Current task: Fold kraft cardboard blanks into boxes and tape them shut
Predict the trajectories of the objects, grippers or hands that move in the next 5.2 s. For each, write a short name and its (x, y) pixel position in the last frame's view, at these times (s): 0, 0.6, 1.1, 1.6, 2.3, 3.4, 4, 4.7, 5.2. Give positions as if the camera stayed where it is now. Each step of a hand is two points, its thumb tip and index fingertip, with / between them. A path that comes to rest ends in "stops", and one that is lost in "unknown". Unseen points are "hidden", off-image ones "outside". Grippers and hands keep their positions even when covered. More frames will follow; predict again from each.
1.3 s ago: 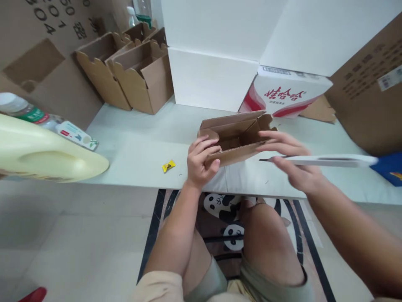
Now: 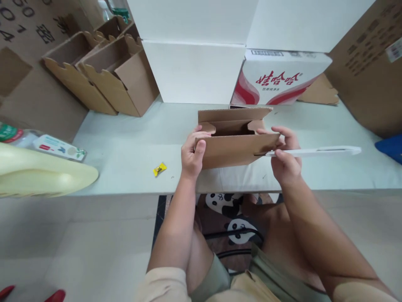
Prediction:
small kraft cardboard box: (234, 139) (239, 134) (242, 140) (227, 137) (238, 125) (253, 139) (258, 140) (257, 141) (252, 139)
white utility knife: (311, 152) (308, 152) (306, 157) (284, 149) (311, 164) (340, 164) (315, 172) (315, 173) (310, 174)
left hand: (203, 141)/(211, 140) (211, 143)/(196, 114) (211, 140)/(206, 141) (191, 139)/(187, 134) (209, 142)/(212, 141) (245, 167)/(249, 153) (274, 178)/(266, 156) (273, 177)/(266, 157) (270, 179)/(263, 158)
right hand: (271, 153)/(266, 133) (280, 152)/(264, 142) (282, 154)/(269, 141) (265, 150)/(255, 135) (288, 166)/(270, 141) (316, 151)/(297, 152) (297, 162)/(286, 158) (299, 160)/(286, 154) (294, 158)/(277, 157)

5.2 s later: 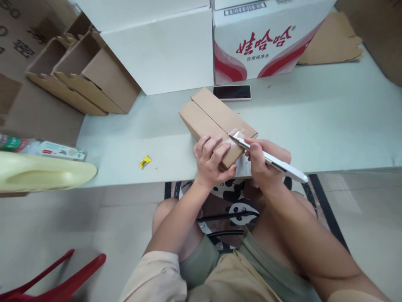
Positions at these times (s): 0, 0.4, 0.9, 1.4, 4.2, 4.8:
small kraft cardboard box: (217, 126) (217, 125) (217, 122) (198, 125) (235, 122) (322, 42)
white utility knife: (271, 160) (274, 163) (289, 163) (257, 139) hidden (244, 133)
left hand: (238, 166)/(230, 145) (237, 163)/(230, 142) (236, 164)/(229, 142) (195, 165)/(189, 146) (164, 130)/(171, 128) (164, 128)/(170, 129)
right hand: (253, 143)/(242, 143) (255, 145)/(246, 136) (267, 147)/(253, 146) (249, 140)/(255, 123) (286, 142)/(288, 148) (346, 87)/(351, 82)

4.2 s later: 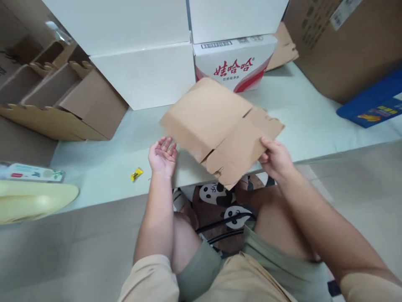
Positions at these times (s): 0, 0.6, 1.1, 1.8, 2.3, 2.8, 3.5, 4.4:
small kraft cardboard box: (220, 130) (274, 68) stops
small kraft cardboard box: (79, 105) (79, 105) (79, 105) (87, 108) (113, 113) (187, 144) (195, 143) (170, 121)
white utility knife: hidden (229, 138) (222, 140) (56, 98) (92, 117) (139, 123) (215, 131) (211, 146)
left hand: (158, 141)/(164, 139) (157, 139)/(163, 140) (139, 147)/(146, 146) (109, 156)/(110, 156) (94, 168)/(95, 170) (112, 155)/(127, 143) (145, 136)/(149, 131) (144, 141)/(148, 140)
right hand: (261, 139)/(264, 145) (293, 99)/(295, 96) (220, 140)/(223, 142) (85, 120)/(79, 114) (111, 118)/(120, 118) unknown

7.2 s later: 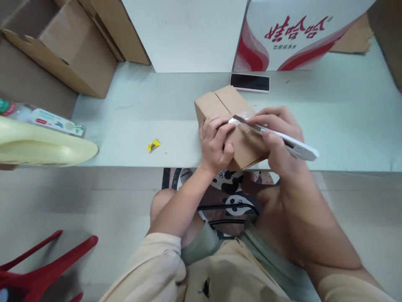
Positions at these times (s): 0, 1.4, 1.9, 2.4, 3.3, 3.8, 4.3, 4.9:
small kraft cardboard box: (231, 128) (227, 124) (231, 107) (236, 105) (234, 109) (227, 136) (235, 111) (247, 115)
white utility knife: (280, 139) (278, 134) (267, 131) stops
left hand: (232, 142)/(235, 127) (214, 136)/(217, 123) (197, 121)/(194, 112) (205, 132)/(199, 107) (193, 121)/(193, 126) unknown
right hand: (265, 130)/(247, 127) (268, 130)/(269, 128) (253, 141)/(250, 129) (249, 132)/(255, 118) (286, 114)/(266, 122) (311, 121)/(290, 132) (298, 114)/(274, 112) (288, 123)/(279, 121)

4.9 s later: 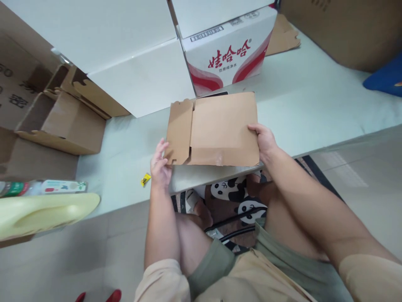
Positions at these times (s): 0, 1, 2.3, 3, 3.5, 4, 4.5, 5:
small kraft cardboard box: (215, 130) hidden hidden hidden (281, 28) stops
small kraft cardboard box: (63, 122) (63, 122) (37, 153) (115, 138) (178, 156) (187, 155) (214, 163) (207, 157)
white utility knife: (237, 138) (237, 138) (56, 133) (118, 112) (232, 136) (245, 129) (262, 132) (273, 130)
left hand: (170, 156)/(168, 143) (161, 145)/(167, 145) (110, 169)/(112, 169) (88, 183)/(103, 183) (127, 163)/(147, 143) (158, 151)/(160, 142) (177, 157)/(182, 152) (163, 168)/(164, 162)

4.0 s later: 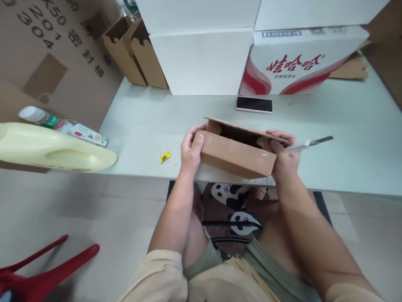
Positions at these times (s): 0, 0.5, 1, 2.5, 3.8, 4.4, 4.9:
small kraft cardboard box: (239, 149) (292, 179) (263, 163) (305, 161) (305, 157) (314, 156) (304, 155)
white utility knife: (305, 145) (319, 155) (327, 157) (319, 146) (387, 217) (386, 218) outside
left hand: (201, 134)/(202, 126) (218, 147)/(220, 144) (197, 152)/(197, 146) (255, 145)/(266, 135) (266, 137)/(270, 131) (266, 137)/(270, 134) (273, 130)/(262, 113)
right hand: (271, 144)/(273, 140) (282, 151)/(276, 151) (287, 150)/(284, 143) (314, 144)/(311, 146) (330, 203)/(312, 198) (327, 197)/(310, 197) (379, 187)/(362, 182)

